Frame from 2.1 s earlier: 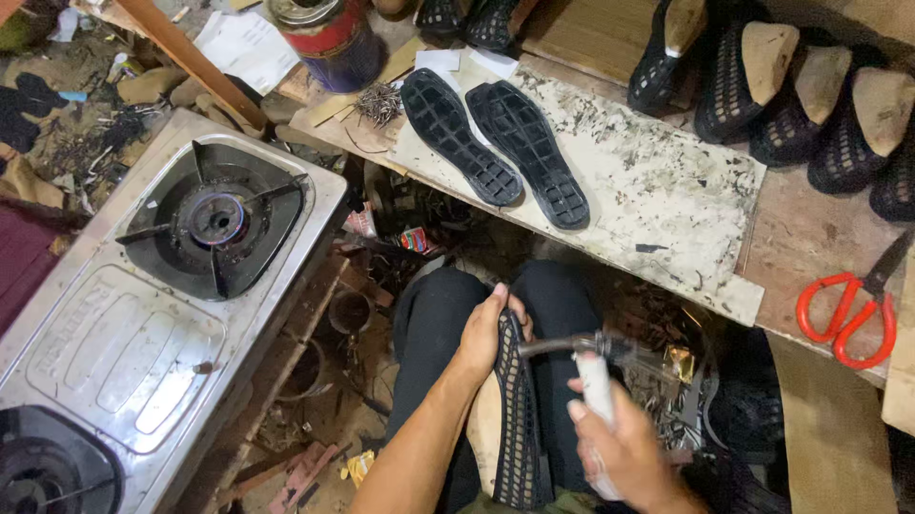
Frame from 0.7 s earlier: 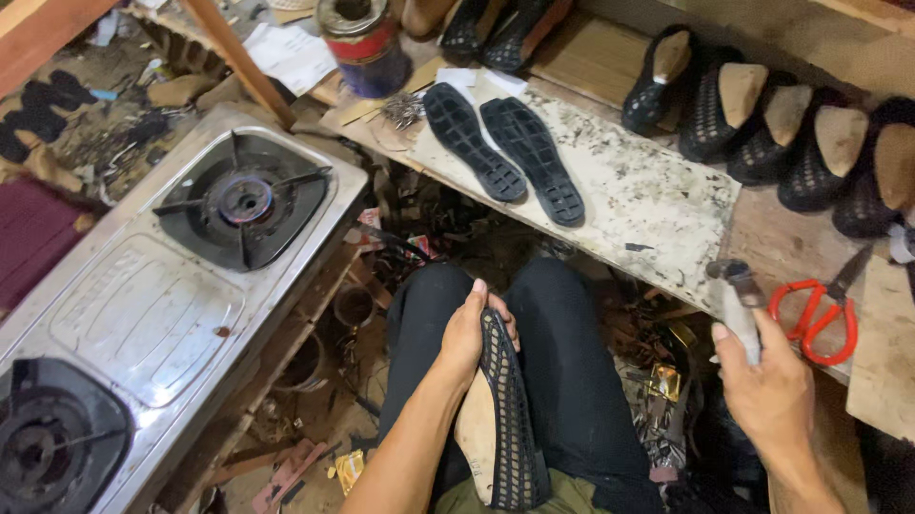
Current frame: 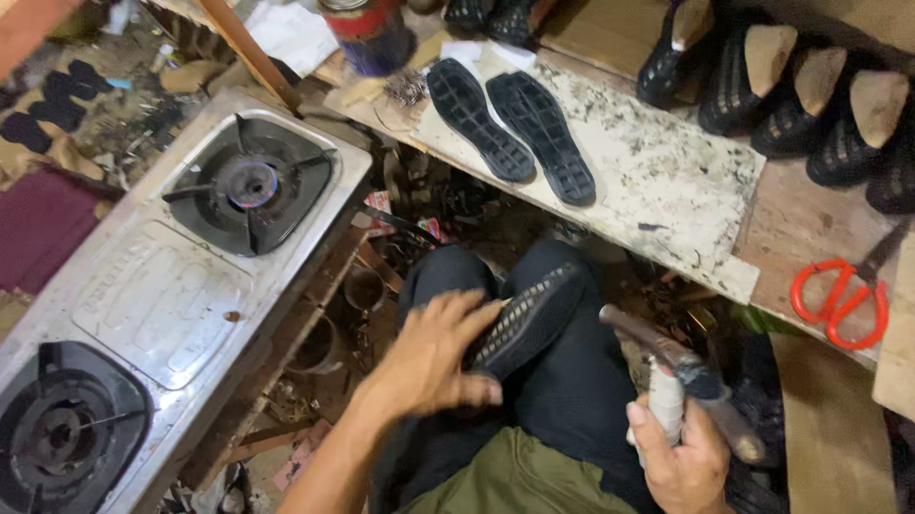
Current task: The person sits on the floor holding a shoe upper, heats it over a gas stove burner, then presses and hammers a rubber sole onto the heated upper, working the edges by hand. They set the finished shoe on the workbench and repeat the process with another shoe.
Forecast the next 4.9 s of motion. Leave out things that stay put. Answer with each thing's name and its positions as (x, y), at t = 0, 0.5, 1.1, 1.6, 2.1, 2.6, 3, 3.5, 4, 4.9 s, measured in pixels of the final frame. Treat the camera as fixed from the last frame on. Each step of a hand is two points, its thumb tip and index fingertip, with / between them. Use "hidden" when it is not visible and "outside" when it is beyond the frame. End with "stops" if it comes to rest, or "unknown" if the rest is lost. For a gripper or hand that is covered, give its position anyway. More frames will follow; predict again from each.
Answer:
hammer with white wrapped handle: (666, 395) (651, 447) (585, 375) (742, 252) (759, 274) stops
black woven shoe on a wooden last: (523, 323) (516, 323) (519, 326) (545, 374) (531, 377) (518, 380) (581, 360) (584, 357) (582, 348) (574, 343)
left hand: (490, 400)/(493, 306) (457, 361)/(449, 318) (456, 369)/(449, 322) (489, 443)/(475, 341) (511, 410)/(529, 367) (515, 403)/(530, 368) (485, 388)/(513, 344) (477, 381)/(524, 349) (476, 379)/(520, 352) (526, 400)/(529, 365)
right hand: (637, 416)/(646, 398) (607, 432)/(614, 385) (570, 408)/(577, 374) (735, 288)/(757, 254) (612, 385)/(616, 347) (566, 407)/(564, 371) (599, 408)/(600, 337) (606, 380)/(579, 342) (586, 378)/(580, 326) (581, 372)/(583, 316)

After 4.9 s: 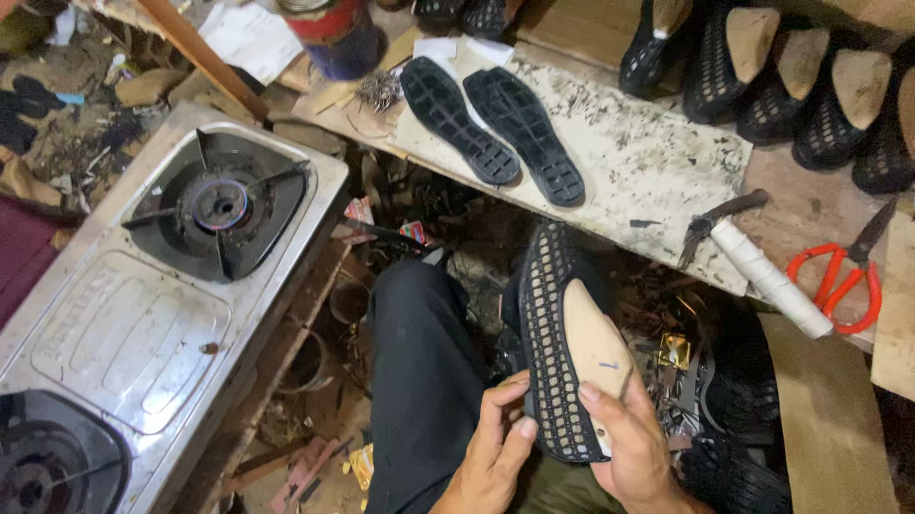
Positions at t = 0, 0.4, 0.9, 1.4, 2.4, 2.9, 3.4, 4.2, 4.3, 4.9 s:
black woven shoe on a wooden last: (572, 346) (608, 154) (610, 3) (598, 15) stops
black woven shoe on a wooden last: (489, 16) (489, 16) (489, 16) (489, 16) (530, 57) (434, 337) (259, 172) (216, 202) (245, 185) (8, 203)
left hand: (531, 420)/(531, 381) (439, 307)/(434, 286) (414, 300)/(417, 278) (408, 293)/(415, 302) (412, 306)/(416, 302) (370, 331)/(384, 309) (343, 331)/(333, 313) (330, 327)/(325, 315) (332, 326)/(325, 316) (357, 325)/(350, 311)
right hand: (588, 390)/(584, 326) (613, 181)/(632, 116) outside outside (568, 69)/(562, 35) (484, 358)/(473, 314) (280, 171)/(282, 157) (180, 181)/(191, 165) (217, 166)/(229, 153) (57, 194)/(56, 179)

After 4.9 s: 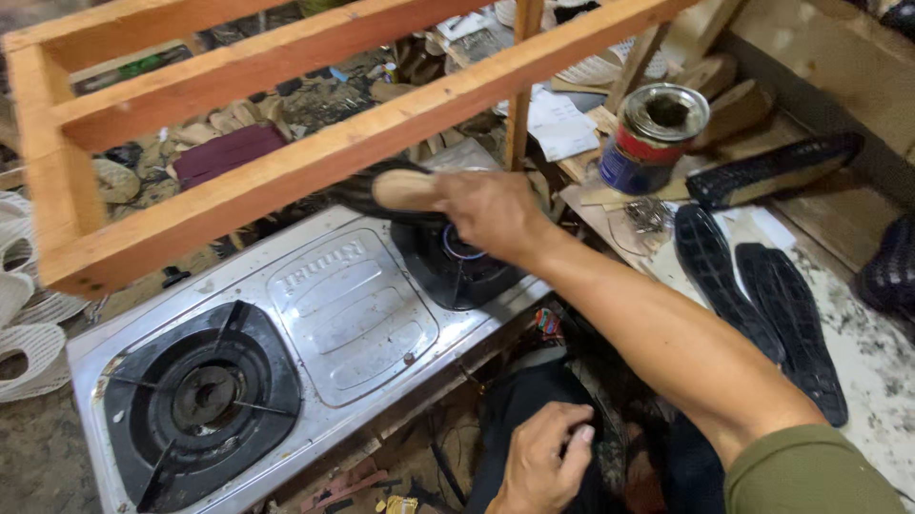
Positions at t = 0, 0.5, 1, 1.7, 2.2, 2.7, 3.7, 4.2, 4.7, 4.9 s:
black woven shoe on a wooden last: (407, 193) (564, 471) (591, 513) outside hidden hidden hidden outside outside outside
black rubber sole: (793, 326) (793, 326) (852, 330) (597, 444) (581, 291) (357, 254) (591, 288) outside outside outside
left hand: (585, 434)/(585, 417) (545, 479)/(555, 407) outside (613, 461)/(612, 428) (584, 428)/(583, 391) (599, 436)/(602, 414) outside outside outside outside
right hand: (440, 202)/(444, 190) (630, 424)/(614, 411) (888, 394)/(867, 346) (654, 510)/(659, 464) (617, 327)/(628, 321) (403, 260)/(408, 245) (630, 347)/(640, 279) outside outside outside

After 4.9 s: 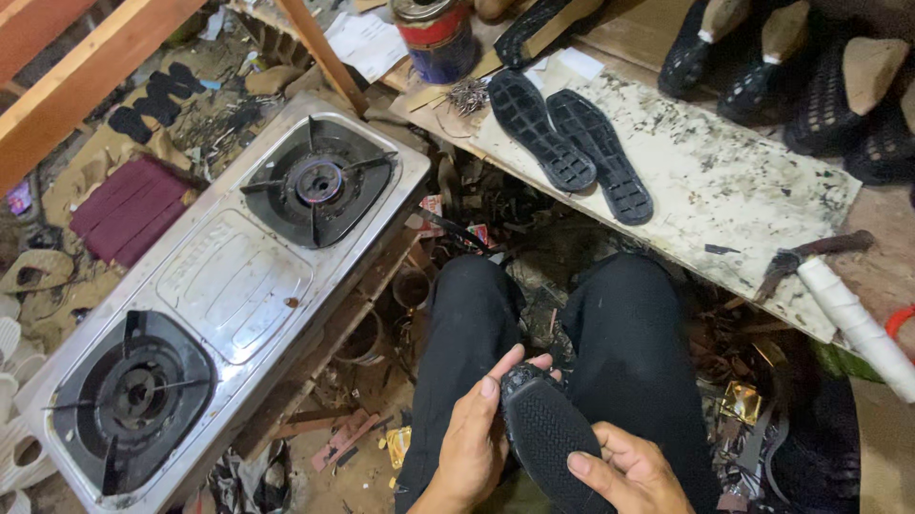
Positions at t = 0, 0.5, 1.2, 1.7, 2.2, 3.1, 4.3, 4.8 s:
black woven shoe on a wooden last: (526, 385) (519, 392) (514, 434) (519, 451) (509, 472) (537, 471) (567, 368) (575, 356)
black rubber sole: (558, 445) (554, 455) (520, 476) (514, 485) (497, 498) (522, 497) (569, 381) (578, 361)
left hand: (486, 377)/(523, 349) (514, 410)/(518, 364) (492, 426)/(499, 406) (493, 452)/(498, 430) (460, 466)/(464, 455) (511, 472)/(498, 451) (567, 345)/(557, 322) (576, 317)/(562, 306)
right hand: (575, 457)/(567, 449) (575, 466)/(570, 459) (543, 502)/(546, 495) (530, 497)/(533, 494) (543, 501)/(546, 502) (558, 491)/(568, 491) (601, 372)/(603, 348) (599, 355)/(607, 335)

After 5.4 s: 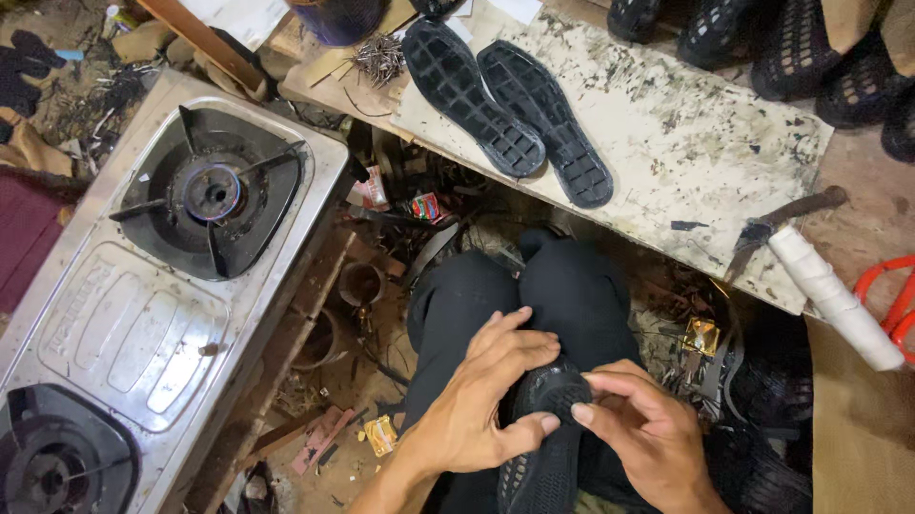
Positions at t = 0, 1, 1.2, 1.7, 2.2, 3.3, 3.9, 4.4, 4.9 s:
black woven shoe on a wooden last: (540, 443) (592, 489) (580, 487) (541, 506) (502, 497) (503, 496) (497, 506) outside (540, 513)
black rubber sole: (555, 435) (588, 498) (574, 500) outside outside outside outside outside outside
left hand: (549, 426)/(553, 355) outside/(585, 473) (591, 512)/(578, 481) outside/(552, 506) outside/(501, 488) outside outside outside/(534, 473) outside/(535, 482)
right hand: (580, 412)/(583, 386) (602, 502)/(618, 479) (588, 506)/(606, 476) outside/(575, 501) outside/(549, 508) (524, 511)/(547, 508) outside/(556, 503) outside/(560, 486) outside/(583, 502)

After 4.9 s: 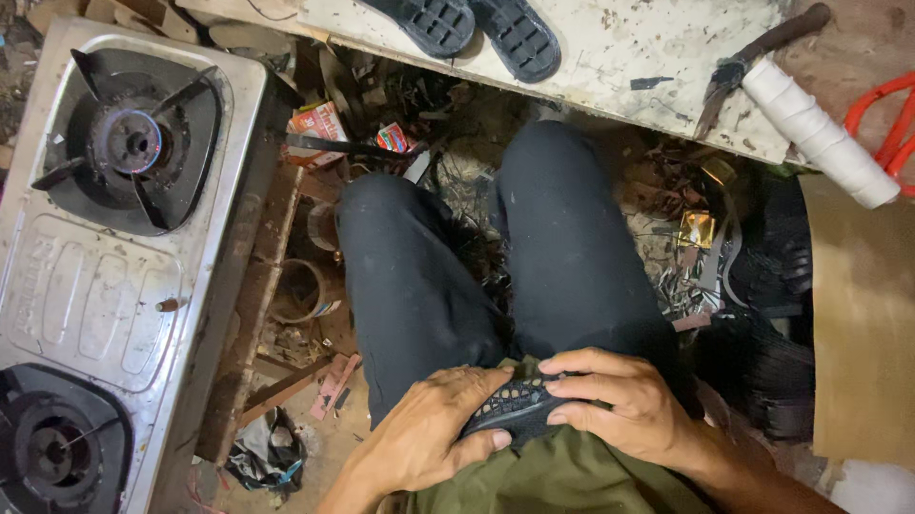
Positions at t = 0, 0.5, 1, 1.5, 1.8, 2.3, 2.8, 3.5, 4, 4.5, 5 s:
black woven shoe on a wooden last: (512, 404) (512, 410) (497, 427) (501, 428) (499, 429) (489, 443) (490, 447) (494, 448) (489, 414) (501, 389) (473, 373)
black rubber sole: (518, 420) (518, 428) (501, 438) (513, 443) (521, 449) (500, 466) (510, 469) (506, 474) (446, 412) (471, 429) (460, 389)
left hand: (503, 441)/(503, 375) (510, 451)/(507, 381) (509, 457)/(506, 384) (507, 467)/(508, 391) (505, 476)/(509, 400) (500, 490)/(509, 412) (507, 494)/(512, 421) (510, 497)/(515, 421) (395, 433)/(406, 302) (459, 368)/(401, 279) (395, 328)/(382, 293)
right hand: (560, 417)/(556, 387) (554, 428)/(545, 388) (519, 438)/(531, 420) (547, 448)/(543, 413) (564, 441)/(550, 411) (521, 471)/(537, 415) (543, 471)/(534, 426) (532, 473)/(538, 423) (572, 440)/(489, 353) (518, 431)/(520, 354) (540, 357)/(526, 319)

